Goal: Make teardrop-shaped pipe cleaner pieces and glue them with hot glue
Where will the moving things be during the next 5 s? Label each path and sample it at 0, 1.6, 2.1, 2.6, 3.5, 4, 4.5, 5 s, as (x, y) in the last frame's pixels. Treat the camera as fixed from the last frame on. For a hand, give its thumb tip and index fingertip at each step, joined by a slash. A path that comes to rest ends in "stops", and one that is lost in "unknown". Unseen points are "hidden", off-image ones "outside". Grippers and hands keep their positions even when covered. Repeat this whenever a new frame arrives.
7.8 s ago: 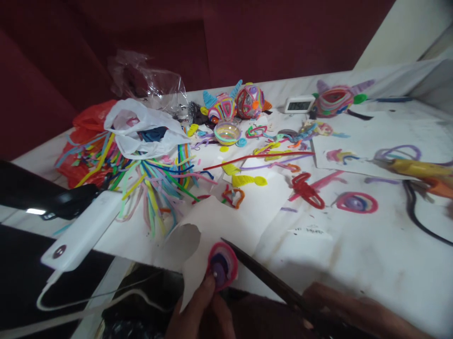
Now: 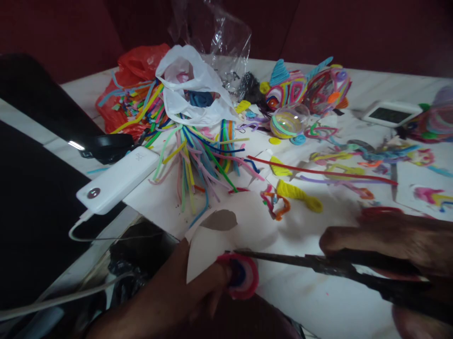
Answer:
pink and purple teardrop pipe cleaner piece: (240, 275) outside hidden outside outside (426, 172) (369, 159) (363, 167)
large black-handled scissors: hidden hidden outside (332, 265) (329, 255) stops
white paper sheet with cut-outs: (230, 224) (251, 221) stops
left hand: (235, 265)/(232, 255) (273, 335)/outside unknown

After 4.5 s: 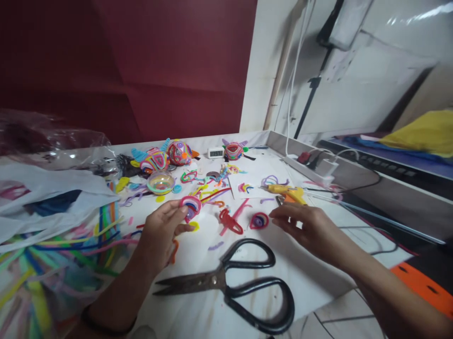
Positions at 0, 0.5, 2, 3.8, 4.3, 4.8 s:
pink and purple teardrop pipe cleaner piece: (189, 207) (192, 211) (199, 216) (207, 224) stops
yellow hot glue gun: (290, 193) (293, 192) (320, 170) (262, 220) (261, 221) (265, 225)
left hand: (192, 209)/(186, 206) (194, 210)/(186, 206) (200, 214)/(190, 208) (206, 227)/(206, 223) (201, 228)/(204, 223) (203, 227)/(202, 224)
right hand: (276, 218)/(269, 220) (297, 199)/(302, 196) (314, 181)/(313, 189) (259, 230)/(261, 233) (263, 230)/(258, 227) (266, 234)/(260, 225)

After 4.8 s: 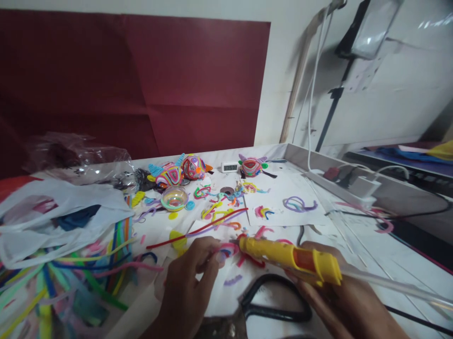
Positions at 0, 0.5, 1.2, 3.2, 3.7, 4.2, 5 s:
pink and purple teardrop pipe cleaner piece: (227, 250) (226, 251) (225, 253) (213, 242) (207, 244) (201, 240) (208, 246)
yellow hot glue gun: (296, 260) (294, 265) (293, 273) hidden hidden hidden (330, 228)
left hand: (220, 256)/(219, 252) (218, 256)/(221, 252) (219, 258)/(222, 253) (211, 238)/(204, 229) (203, 234)/(201, 232) (197, 231)/(195, 229) (206, 239)/(201, 233)

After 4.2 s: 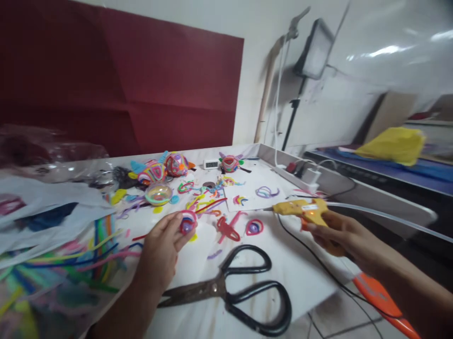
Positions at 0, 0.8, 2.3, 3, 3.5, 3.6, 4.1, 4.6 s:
pink and purple teardrop pipe cleaner piece: (188, 223) (194, 227) (205, 232) (205, 239) (205, 243) (206, 243) (203, 235) (202, 235)
left hand: (184, 216)/(182, 215) (192, 222)/(187, 218) (199, 224)/(201, 234) (203, 226)/(204, 232) (203, 227)/(203, 235) (205, 228)/(205, 235) (210, 233)/(205, 233) (204, 225)/(202, 229)

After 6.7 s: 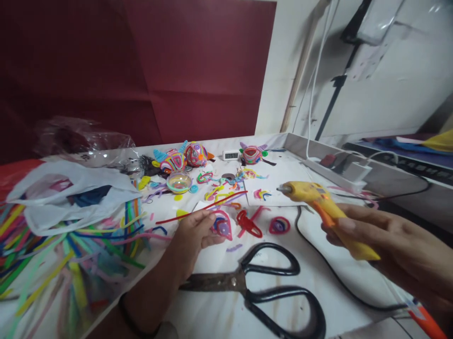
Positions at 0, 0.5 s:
yellow hot glue gun: (322, 204) (320, 222)
right hand: (333, 219)/(324, 217) (318, 246)/(314, 235)

